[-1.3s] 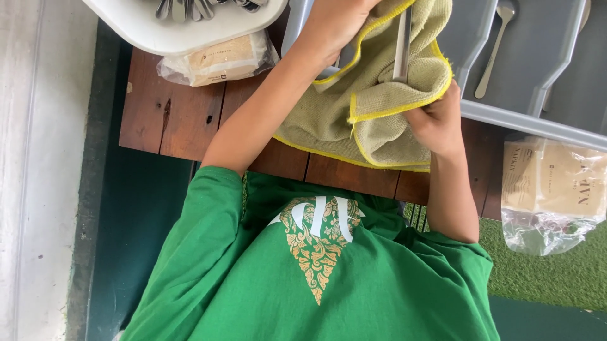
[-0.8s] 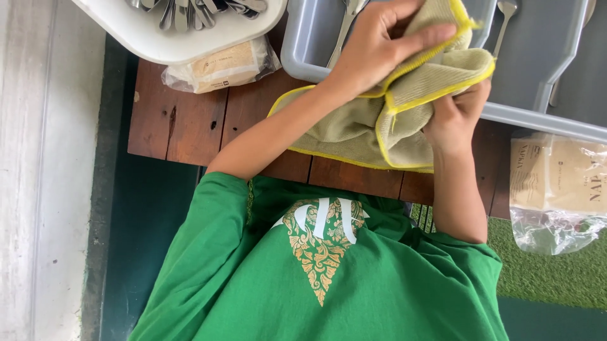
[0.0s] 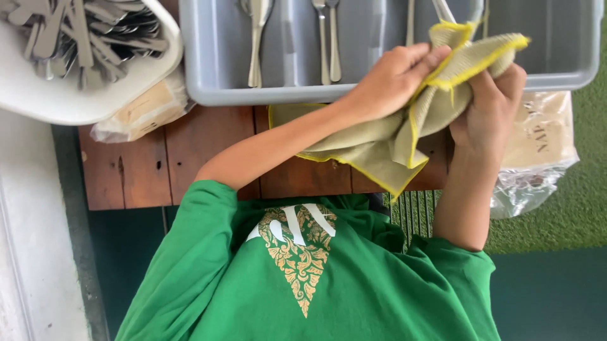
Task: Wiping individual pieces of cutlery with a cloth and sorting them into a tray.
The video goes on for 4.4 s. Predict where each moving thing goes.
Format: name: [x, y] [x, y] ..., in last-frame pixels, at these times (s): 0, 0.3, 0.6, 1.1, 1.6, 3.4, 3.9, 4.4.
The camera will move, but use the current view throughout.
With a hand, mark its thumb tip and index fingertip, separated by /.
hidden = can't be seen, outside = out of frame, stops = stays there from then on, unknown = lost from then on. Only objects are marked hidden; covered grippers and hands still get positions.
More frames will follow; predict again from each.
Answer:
olive cloth with yellow trim: [413, 114] [397, 113] [390, 111] [360, 111] [251, 148] [221, 162] stops
steel spoon: [443, 11] [425, 12] [408, 12] [382, 13] stops
left hand: [446, 57]/[431, 84] [440, 27]/[436, 58] [410, 26]/[415, 55] [345, 63]/[353, 83] [211, 103]/[230, 97] unknown
right hand: [465, 59]/[487, 68] [449, 50]/[465, 67] [434, 44]/[459, 61] [375, 82]/[396, 106] [232, 118]/[259, 127] [108, 96]/[98, 85] [108, 79]/[88, 65] [117, 86]/[103, 93]

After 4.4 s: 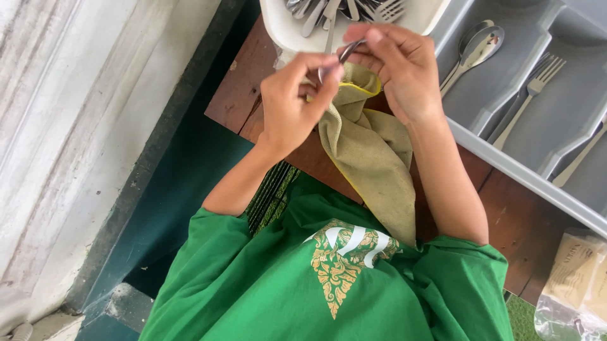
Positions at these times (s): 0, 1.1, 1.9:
olive cloth with yellow trim: [368, 156] [427, 164] [439, 151]
steel utensil with rounded handle: [345, 54] [551, 139] [489, 120]
left hand: [337, 73]/[338, 67] [500, 151]/[517, 146] [424, 45]/[417, 52]
right hand: [370, 37]/[353, 33] [566, 112]/[601, 89] [489, 94]/[513, 76]

